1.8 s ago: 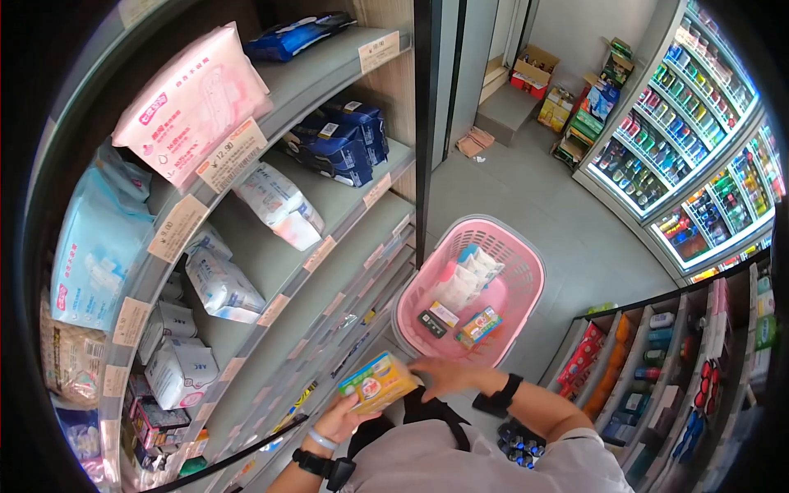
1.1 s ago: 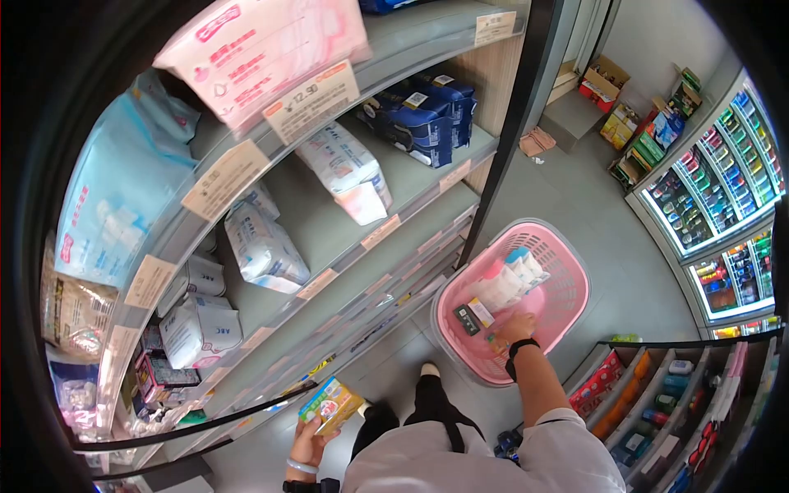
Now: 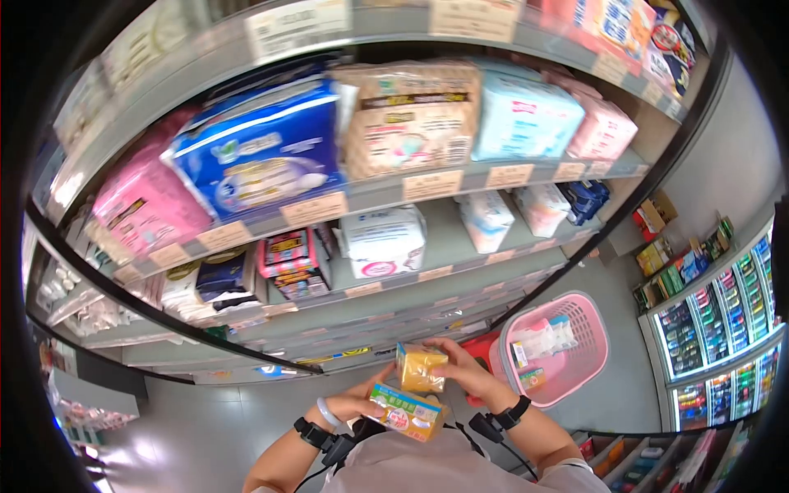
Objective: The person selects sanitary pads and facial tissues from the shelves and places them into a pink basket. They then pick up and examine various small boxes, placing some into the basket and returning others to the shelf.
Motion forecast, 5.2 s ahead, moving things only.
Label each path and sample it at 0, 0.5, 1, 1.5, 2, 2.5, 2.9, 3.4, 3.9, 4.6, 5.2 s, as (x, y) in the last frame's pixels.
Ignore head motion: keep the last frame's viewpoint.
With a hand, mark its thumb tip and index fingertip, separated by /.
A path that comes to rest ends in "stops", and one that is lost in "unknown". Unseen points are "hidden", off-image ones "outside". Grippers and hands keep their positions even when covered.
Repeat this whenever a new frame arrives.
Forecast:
yellow box with blue-green top: (406, 413) (338, 438) (291, 436) (282, 438) (292, 422) (259, 419) (253, 421) (254, 393) (262, 383) (261, 393) (279, 365)
yellow box with blue-green top: (422, 367) (344, 380) (297, 390) (262, 393) (248, 378) (278, 328) hidden hidden hidden hidden hidden
left hand: (385, 413)/(396, 368) (314, 438)/(332, 370) (267, 434)/(285, 381) (257, 434)/(283, 397) (268, 421)/(282, 379) (242, 424)/(244, 383) (236, 428)/(236, 392) (247, 413)/(243, 379) (245, 400)/(253, 364) (250, 417)/(238, 372) (266, 384)/(257, 351)
right hand: (435, 369)/(427, 340) (369, 356)/(359, 361) (334, 360)/(310, 375) (294, 359)/(280, 374) (287, 364)/(272, 362) (294, 322)/(307, 302) (316, 313)/(326, 298) (287, 338)/(292, 319) (289, 402)/(274, 370) (283, 410)/(282, 375) (284, 382)/(299, 352)

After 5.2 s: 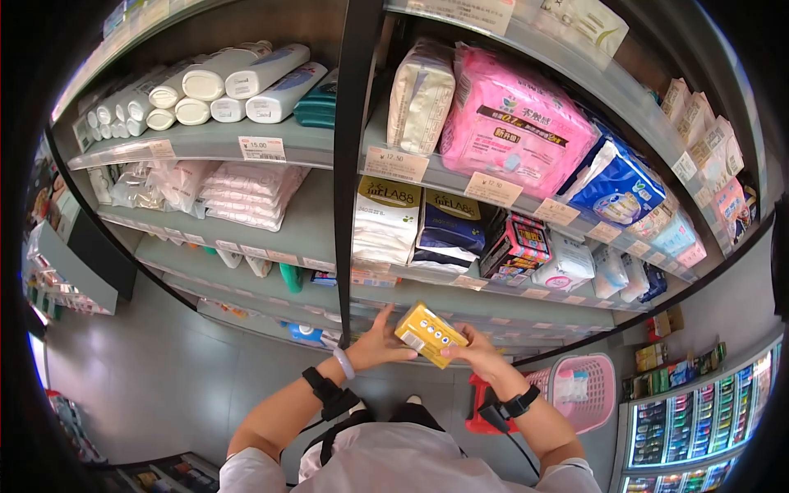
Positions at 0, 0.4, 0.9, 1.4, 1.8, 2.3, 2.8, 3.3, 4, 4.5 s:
yellow box with blue-green top: (432, 335) (422, 343) (448, 304) (439, 292) (433, 292) hidden hidden hidden hidden hidden
yellow box with blue-green top: hidden hidden hidden hidden hidden hidden hidden (594, 402) (543, 415) (596, 397)
left hand: (412, 351)/(403, 314) (410, 358)/(411, 330) (428, 328)/(421, 289) (348, 347)/(345, 331) (340, 354)/(337, 341) (334, 355)/(332, 345) (382, 363)/(382, 353) (492, 371)/(489, 365) (533, 374)/(525, 370) (575, 372)/(570, 367)
right hand: (442, 353)/(446, 328) (434, 362)/(446, 317) (454, 323)/(465, 293) (445, 303)/(461, 286) (440, 305)/(449, 293) (441, 294)/(445, 291) (460, 313)/(468, 293) (577, 388)/(582, 383) (548, 407)/(553, 415) (601, 405)/(603, 391)

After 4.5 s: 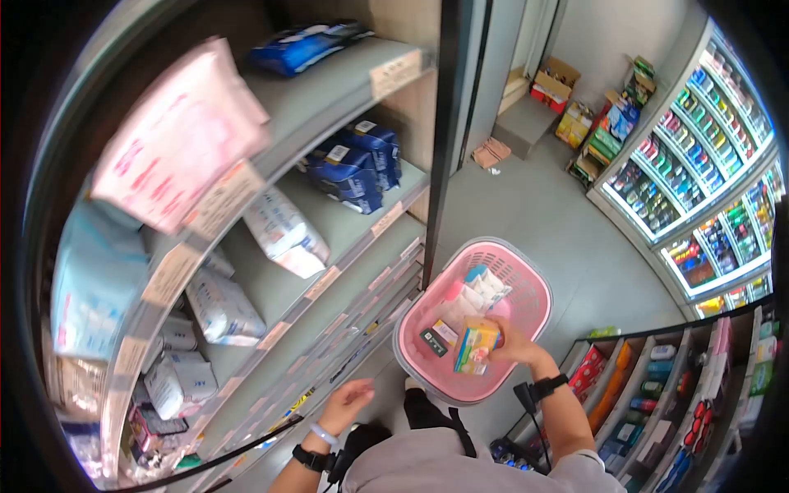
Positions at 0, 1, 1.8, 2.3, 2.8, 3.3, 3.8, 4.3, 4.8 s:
yellow box with blue-green top: (476, 346) (306, 448) (215, 473) (207, 425) (200, 437) (207, 428) (207, 429) (212, 422) (212, 422)
left hand: (369, 395)/(369, 382) (302, 473)/(277, 442) (213, 481)/(210, 465) (221, 481)/(222, 467) (203, 461)/(200, 443) (202, 452)/(198, 434) (202, 472)/(200, 457) (242, 474)/(245, 466) (286, 437)/(289, 430)
right hand: (486, 360)/(487, 321) (330, 445)/(319, 416) (228, 481)/(230, 458) (216, 433)/(210, 408) (211, 437)/(210, 415) (215, 420)/(223, 401) (206, 433)/(212, 408) (239, 458)/(225, 437) (404, 411)/(408, 397)

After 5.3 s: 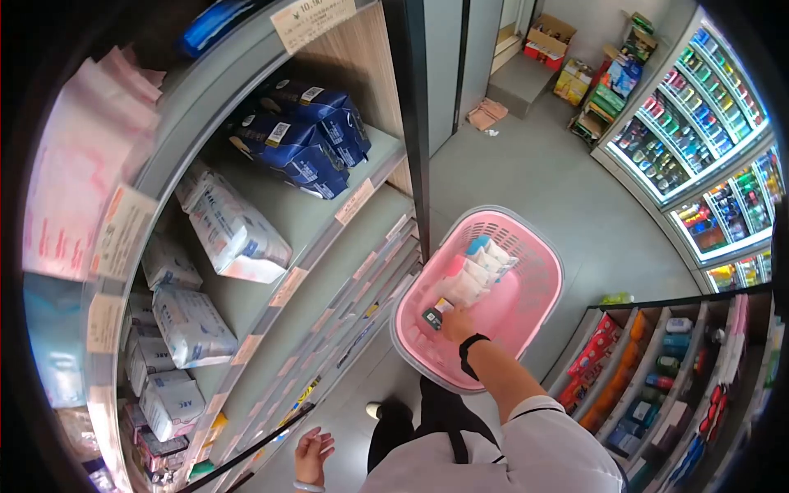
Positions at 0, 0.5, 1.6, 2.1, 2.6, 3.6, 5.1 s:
small black box: (434, 318) (434, 316) (249, 393) hidden hidden hidden hidden
left hand: (318, 436)/(320, 430) (330, 423)/(333, 417) (260, 465)/(262, 456) (265, 473)/(267, 464) (260, 472)/(262, 463) (226, 440)/(225, 427) (336, 407)/(340, 398)
right hand: (439, 334)/(449, 317) (445, 322)/(454, 313) (238, 405)/(237, 382) (230, 408)/(226, 389) (229, 411)/(226, 389) (238, 403)/(233, 384) (466, 324)/(467, 321)

